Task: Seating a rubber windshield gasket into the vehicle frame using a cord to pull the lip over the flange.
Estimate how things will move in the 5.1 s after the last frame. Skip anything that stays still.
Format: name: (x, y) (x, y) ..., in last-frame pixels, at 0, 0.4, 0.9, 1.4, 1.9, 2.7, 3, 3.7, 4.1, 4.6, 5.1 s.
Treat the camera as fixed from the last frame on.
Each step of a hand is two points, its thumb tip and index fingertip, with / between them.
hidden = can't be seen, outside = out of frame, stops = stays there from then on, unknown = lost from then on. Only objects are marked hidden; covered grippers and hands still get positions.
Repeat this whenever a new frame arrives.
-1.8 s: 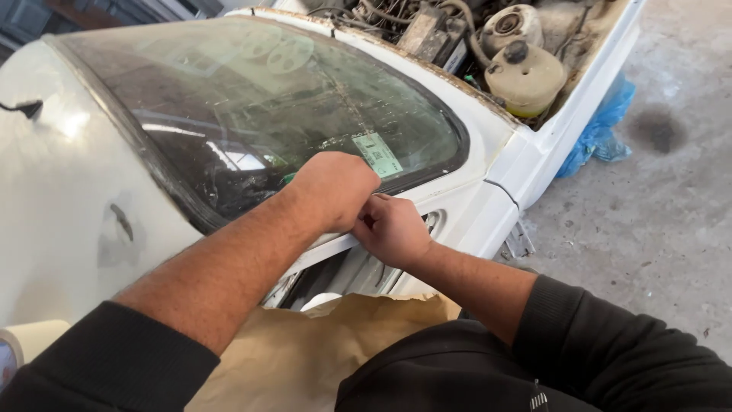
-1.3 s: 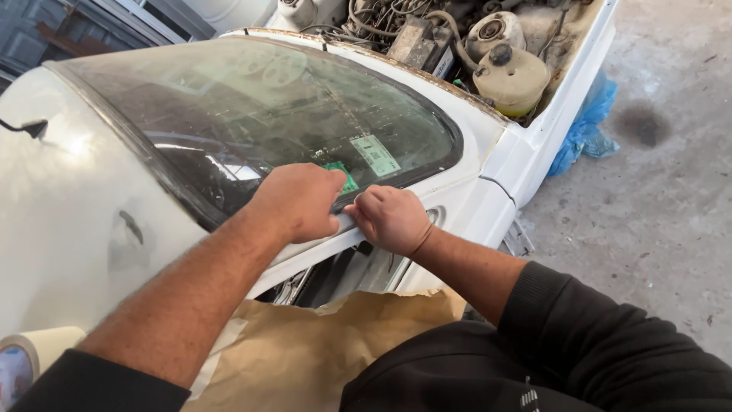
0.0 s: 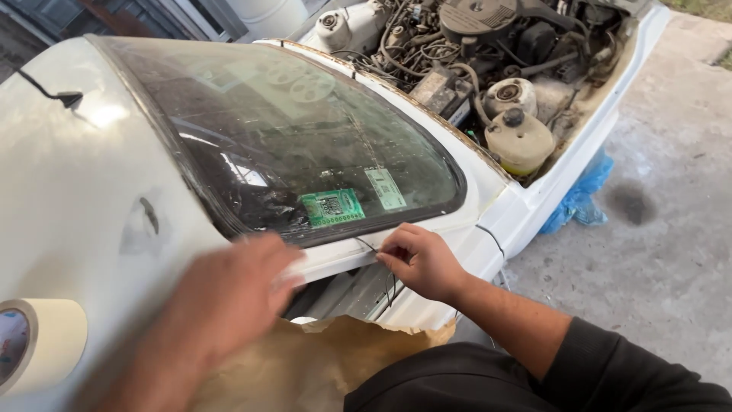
thin black cord: (390, 288) (376, 303) (374, 314) (381, 309) (324, 330) (348, 327) (352, 326) (370, 307) (394, 298) (396, 295) (402, 305)
left hand: (292, 282)/(299, 258) (355, 402)/(351, 378) outside/(362, 409) (351, 402)/(357, 384) (336, 400)/(347, 391) outside/(342, 402) outside/(348, 406) (333, 400)/(332, 393) (360, 245)/(363, 246) (373, 246)/(378, 224) (380, 241)/(392, 223)
right hand: (381, 259)/(385, 255) (320, 255)/(311, 241) (367, 246)/(361, 237) (390, 259)/(396, 244) (317, 251)/(324, 246) (321, 246)/(339, 246) (328, 245)/(339, 241) (388, 279)/(392, 273) (384, 263)/(390, 258) (382, 250)/(389, 250) (380, 253)/(382, 253)

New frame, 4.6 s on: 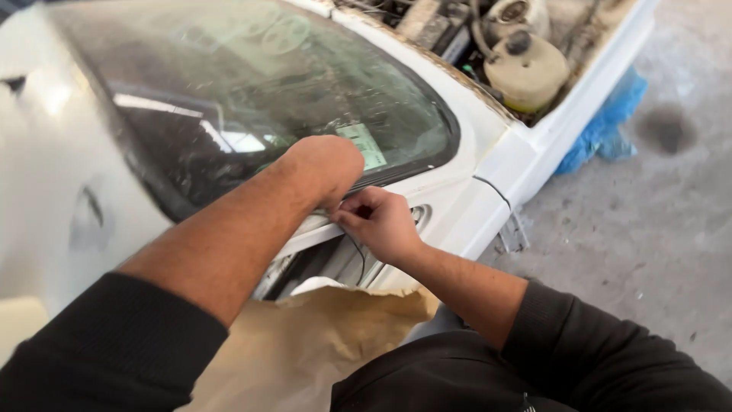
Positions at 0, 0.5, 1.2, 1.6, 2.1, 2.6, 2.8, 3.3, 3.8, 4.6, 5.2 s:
thin black cord: (361, 261) (368, 271) (432, 245) (439, 238) (449, 239) (453, 242) (454, 242) (445, 241) (438, 247) (374, 239) (454, 243)
left hand: (326, 211)/(331, 187) (332, 206)/(345, 184) (303, 204)/(310, 196) (319, 202)/(316, 201) (342, 190)/(347, 184) (354, 207)/(368, 184) (353, 202)/(362, 179) (352, 203)/(363, 172) (350, 196)/(360, 175) (330, 203)/(330, 204) (359, 193)/(351, 190)
right hand: (338, 215)/(347, 214) (337, 218)/(341, 217) (328, 210)/(342, 208) (353, 233)/(366, 225) (360, 226)/(367, 231) (362, 220)/(368, 226) (363, 207)/(369, 212) (357, 203)/(361, 208) (350, 203)/(357, 213) (392, 234)/(397, 231) (366, 230)/(377, 236)

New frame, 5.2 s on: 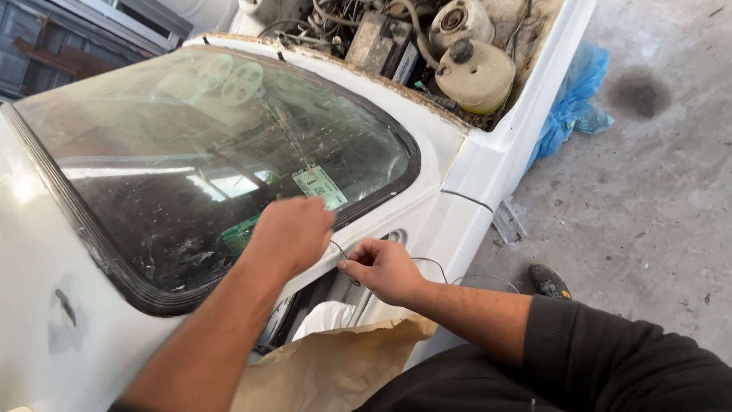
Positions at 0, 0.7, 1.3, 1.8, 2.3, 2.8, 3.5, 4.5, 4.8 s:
thin black cord: (432, 261) (443, 258) (437, 259) (440, 261) (384, 279) (441, 260) (448, 263) (390, 293) (392, 293)
left hand: (325, 234)/(318, 232) (351, 232)/(350, 217) (345, 226)/(351, 208) (343, 219)/(350, 207) (319, 220)/(319, 210) (355, 211)/(350, 204) (368, 226)/(369, 224) (366, 225)/(371, 216) (363, 219)/(367, 215)
right hand: (342, 267)/(355, 269) (358, 244)/(364, 245) (357, 232)/(366, 233) (351, 237)/(360, 233) (349, 228)/(373, 223) (373, 245)/(382, 229) (373, 233)/(383, 242) (372, 222)/(383, 232) (372, 226)/(384, 237)

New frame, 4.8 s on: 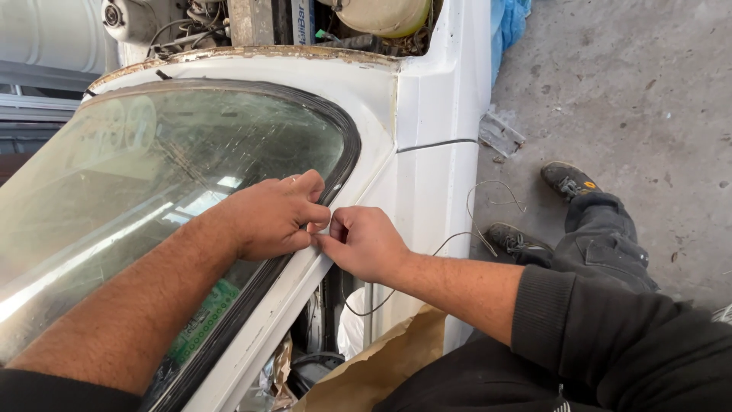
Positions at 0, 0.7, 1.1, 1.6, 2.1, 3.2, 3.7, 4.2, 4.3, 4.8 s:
thin black cord: (383, 301) (378, 299) (393, 297) (393, 297) (393, 297) (393, 297) (408, 288) (442, 249) (451, 245) (449, 252)
left hand: (304, 239)/(308, 231) (276, 263)/(280, 245) (278, 281)/(288, 261) (342, 333)/(304, 287) (446, 377)/(423, 355) (451, 381)/(435, 372) (364, 262)/(336, 268) (369, 222)/(336, 229) (361, 220)/(335, 230) (375, 211)/(337, 221)
right hand: (320, 241)/(341, 246) (312, 235)/(342, 230) (365, 250)/(383, 251) (388, 264)/(398, 254) (412, 213)/(406, 207) (335, 223)/(326, 220) (329, 219)/(313, 203) (330, 203)/(318, 192) (334, 203)/(316, 195) (320, 233)/(308, 241)

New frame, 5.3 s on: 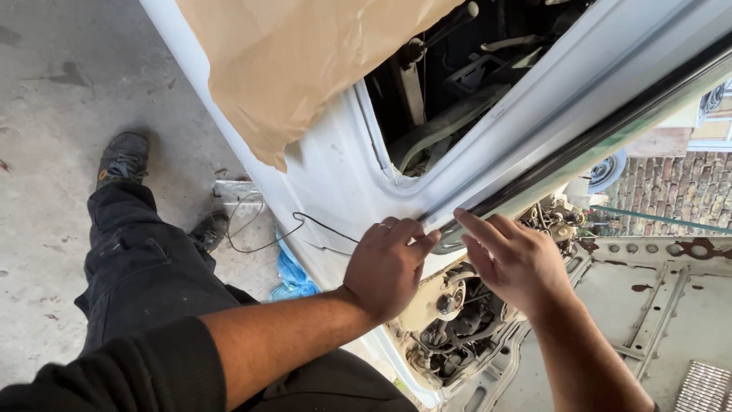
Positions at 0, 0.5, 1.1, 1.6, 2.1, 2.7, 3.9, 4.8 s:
thin black cord: (302, 216) (298, 233) (297, 210) (291, 247) (295, 228) (310, 268) (313, 261) (309, 249)
left hand: (424, 249)/(436, 235) (432, 257)/(449, 225) (420, 259)/(443, 223) (427, 280)/(435, 227) (425, 272)/(432, 251) (461, 277)/(438, 236) (476, 285)/(469, 241) (420, 275)/(415, 253)
right hand: (463, 238)/(456, 218) (470, 229)/(449, 211) (481, 230)/(450, 215) (460, 235)/(439, 216) (472, 241)/(442, 220) (486, 234)/(470, 230) (482, 251)/(477, 239) (517, 229)/(504, 207)

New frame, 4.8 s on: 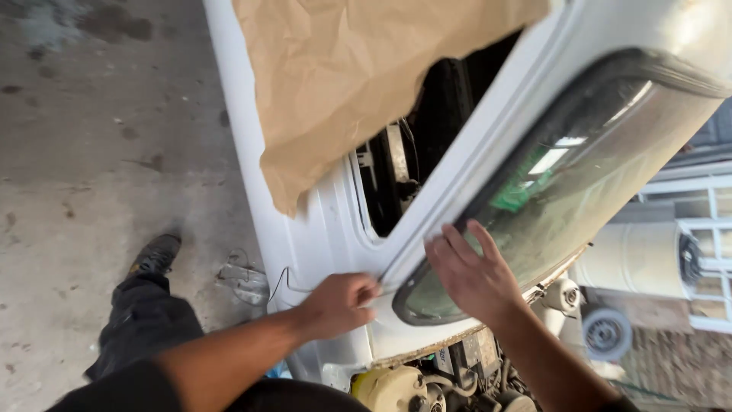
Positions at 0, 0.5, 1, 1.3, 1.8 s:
left hand: (371, 312)/(371, 296) (109, 285)/(114, 277) (86, 267)/(88, 260) (145, 264)/(141, 256) (168, 236)/(164, 229)
right hand: (442, 262)/(429, 240) (459, 258)/(442, 237) (480, 220)/(503, 208) (462, 243)/(475, 239) (480, 203)/(493, 197)

